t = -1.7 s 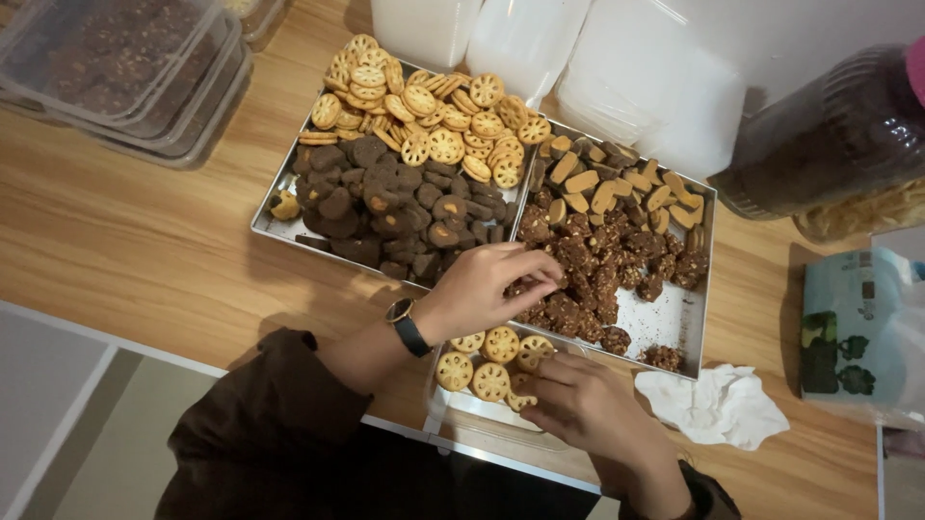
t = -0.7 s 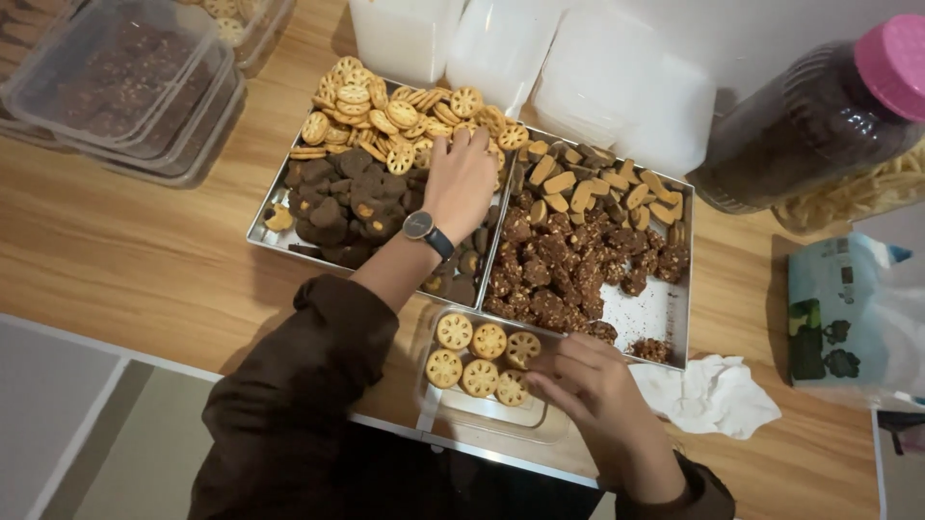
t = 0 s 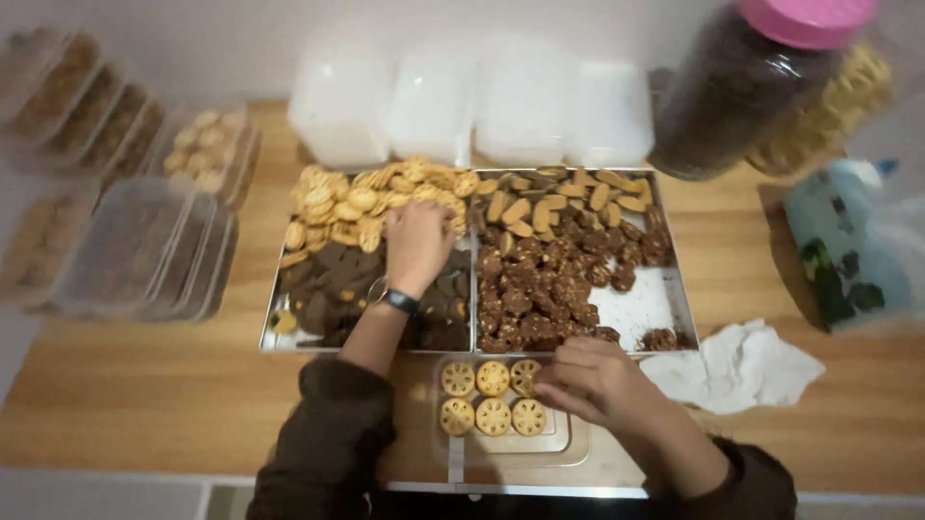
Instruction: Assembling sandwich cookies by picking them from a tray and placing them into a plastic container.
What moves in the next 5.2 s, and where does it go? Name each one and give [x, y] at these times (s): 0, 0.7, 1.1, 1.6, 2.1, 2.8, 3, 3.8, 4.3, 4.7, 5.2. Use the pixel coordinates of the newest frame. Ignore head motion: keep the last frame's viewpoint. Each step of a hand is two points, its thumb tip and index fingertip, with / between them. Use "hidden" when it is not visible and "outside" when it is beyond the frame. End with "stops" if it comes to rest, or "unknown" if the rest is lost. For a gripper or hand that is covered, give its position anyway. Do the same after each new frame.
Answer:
round golden sandwich cookie: hidden [515, 323] [531, 347] [532, 350] [524, 357] [523, 361] [535, 375] [522, 409] [522, 416] [522, 417] [523, 425]
left hand: [453, 229]/[454, 222] [509, 339]/[511, 312] [518, 362]/[522, 337] [526, 364]/[528, 339] [530, 374]/[531, 348] [531, 370]/[534, 354] [528, 397]/[533, 326] [503, 330]/[505, 297] [502, 326]/[502, 290] [500, 321]/[505, 291] [494, 323]/[497, 284]
right hand: [534, 389]/[536, 385] [555, 354]/[553, 333] [552, 356]/[545, 334] [548, 362]/[545, 340] [541, 370]/[537, 348] [540, 377]/[537, 357] [551, 381]/[545, 364] [526, 408]/[516, 396] [529, 441]/[502, 390] [523, 426]/[504, 392] [527, 442]/[505, 395]

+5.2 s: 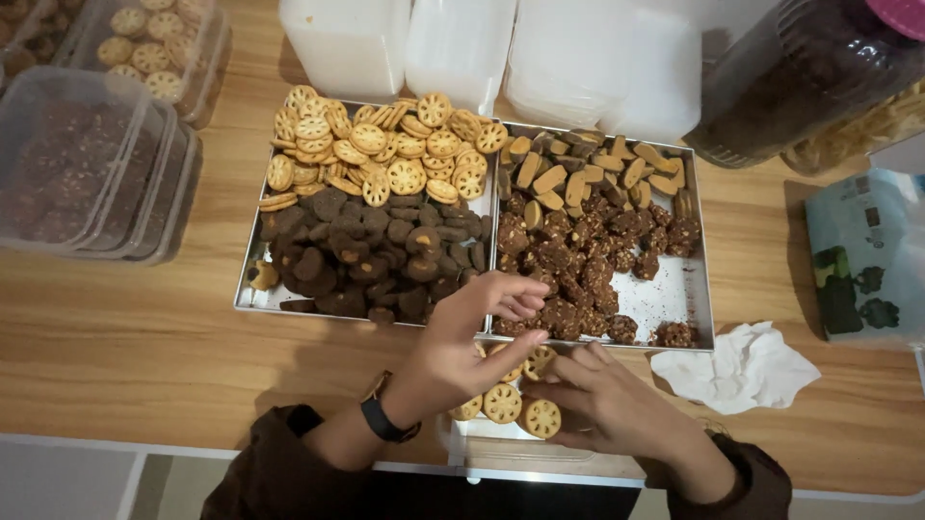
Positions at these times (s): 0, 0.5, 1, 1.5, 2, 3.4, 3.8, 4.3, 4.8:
round golden sandwich cookie: [376, 185] [376, 185] [376, 185] [376, 185] [376, 185] [376, 185] [376, 185] [373, 175] [390, 154]
left hand: [543, 334]/[546, 289] [466, 300]/[469, 286] [469, 304]/[476, 285] [472, 304]/[475, 278] [464, 296]/[467, 273] [394, 221]/[398, 199] [340, 189]/[386, 162] [375, 168]/[370, 169] [409, 167]/[408, 170]
right hand: [546, 438]/[524, 390] [544, 424]/[527, 386] [542, 439]/[524, 393] [537, 435]/[519, 391] [542, 426]/[525, 402] [551, 398]/[543, 371] [562, 395]/[551, 364] [564, 387]/[555, 363] [566, 389]/[557, 364]

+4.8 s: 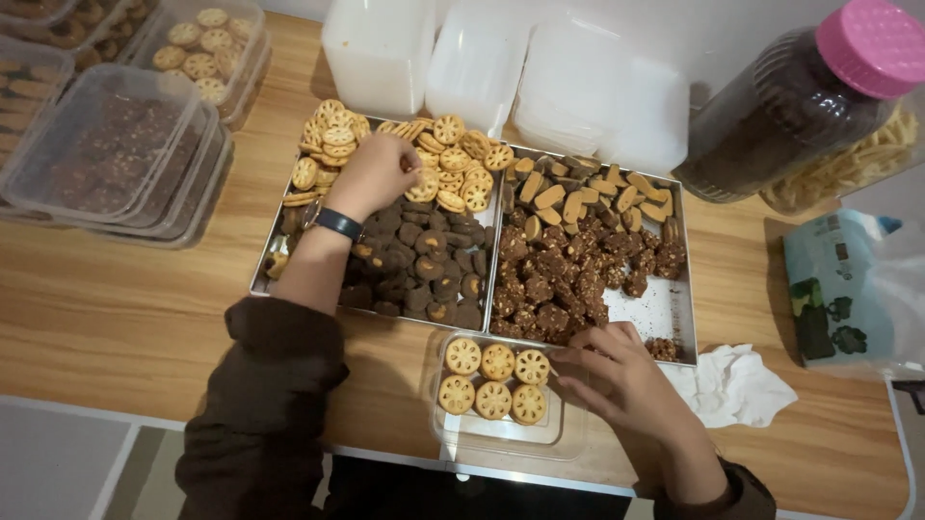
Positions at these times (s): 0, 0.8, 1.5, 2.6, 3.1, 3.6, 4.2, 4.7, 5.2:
round golden sandwich cookie: [409, 163] [520, 307] [542, 332] [547, 350] [544, 352] [544, 354] [579, 354] hidden hidden
left hand: [426, 176]/[424, 178] [505, 304]/[510, 301] [523, 337]/[530, 322] [546, 377]/[551, 339] [539, 365]/[551, 337] [541, 365]/[553, 342] [537, 342]/[541, 295] stops
right hand: [559, 385]/[552, 361] [570, 360]/[568, 326] [574, 360]/[571, 340] [560, 363]/[558, 338] [556, 367]/[559, 341] [555, 372]/[556, 346] [578, 370]/[573, 353] [547, 387]/[545, 369] [548, 399]/[561, 383]

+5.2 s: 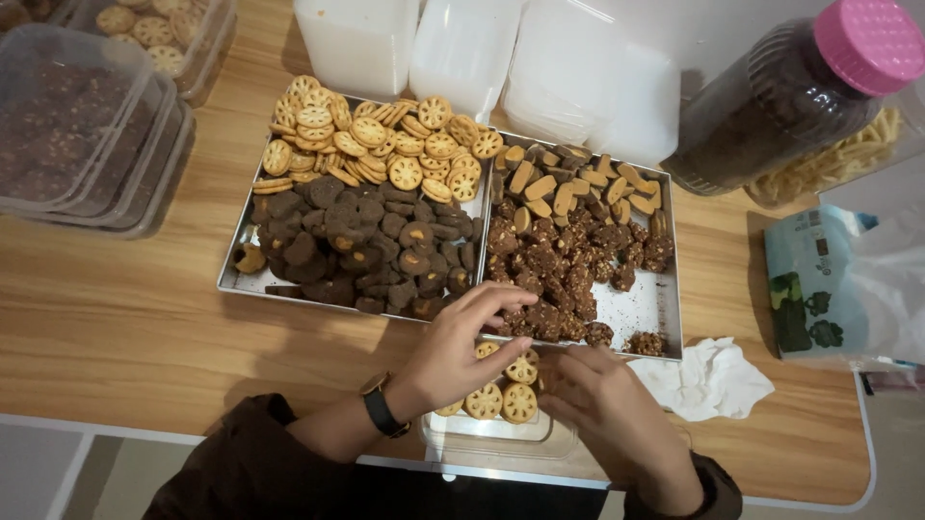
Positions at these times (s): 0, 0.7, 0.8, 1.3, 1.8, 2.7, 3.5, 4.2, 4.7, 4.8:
round golden sandwich cookie: [437, 191] [437, 191] [437, 191] [437, 191] [437, 191] [437, 191] [500, 280] [573, 384] [561, 411] [555, 420]
left hand: [527, 339]/[536, 297] [530, 382]/[522, 379] [532, 384]/[523, 381] [517, 379]/[517, 373] [520, 373]/[523, 363] [516, 381]/[519, 369] [432, 221]/[453, 198] [564, 385]/[578, 382] [566, 412]/[565, 417] [565, 419]/[572, 399]
right hand: [538, 400]/[551, 383] [541, 403]/[558, 371] [540, 399]/[548, 362] [541, 397]/[541, 358] [539, 402]/[550, 366] [535, 397]/[536, 358] [549, 381]/[550, 352] [633, 333]/[636, 326] [634, 338]/[633, 336] [634, 339]/[632, 337]

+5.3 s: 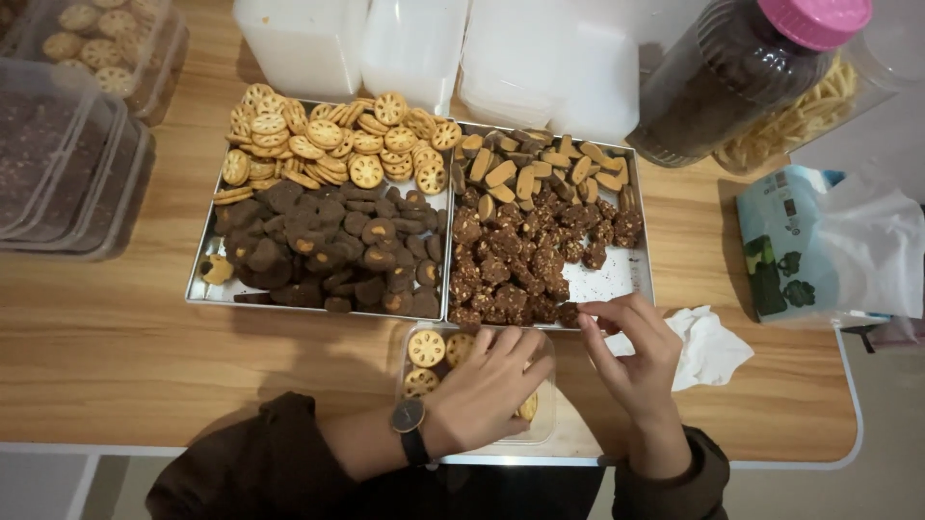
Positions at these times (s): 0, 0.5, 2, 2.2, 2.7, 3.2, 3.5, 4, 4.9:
left hand: [529, 426]/[543, 367] [522, 433]/[544, 355] [465, 427]/[530, 308] [465, 426]/[532, 310] [482, 368]/[474, 228] [309, 184]/[294, 178] [410, 266]/[407, 251] [473, 358]/[464, 363] [334, 154]/[322, 128]
right hand: [584, 313]/[583, 314] [576, 317]/[575, 313] [531, 408]/[530, 316] [530, 411]/[523, 314] [544, 357]/[556, 293] [588, 313]/[612, 291] [565, 347]/[570, 340] [546, 359]/[530, 353] [559, 348]/[548, 305]

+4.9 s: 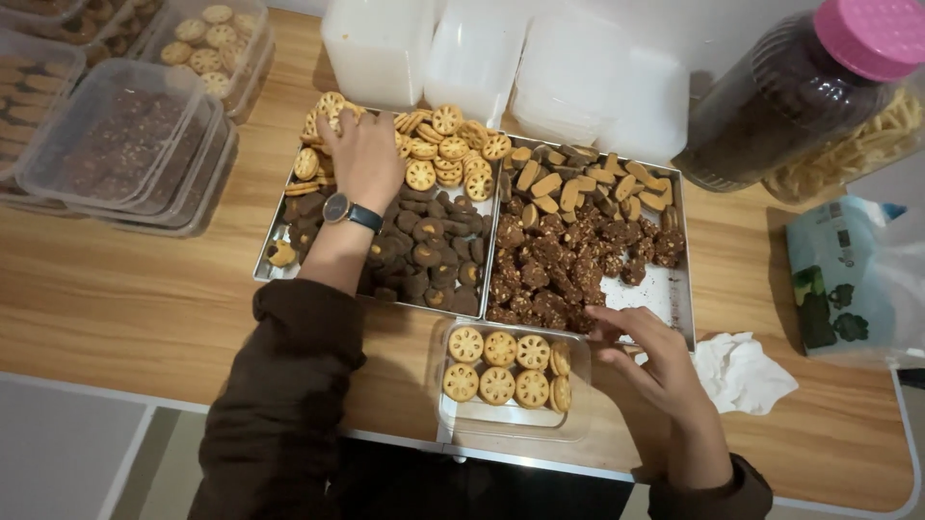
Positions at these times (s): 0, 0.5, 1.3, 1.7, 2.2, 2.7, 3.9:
round golden sandwich cookie: hidden hidden [543, 302] [540, 315] [546, 321] [552, 314] [541, 333]
left hand: [394, 157]/[386, 134] [380, 141]/[386, 133] [536, 321]/[533, 303] [533, 329]/[531, 319] [532, 327]/[551, 297] [531, 335]/[535, 289] [532, 337]/[541, 322]
right hand: [598, 351]/[589, 310] [592, 350]/[583, 317] [558, 348]/[559, 332] [537, 338]/[558, 302] [557, 347]/[571, 305] [574, 349]/[568, 305] [538, 357]/[546, 321]

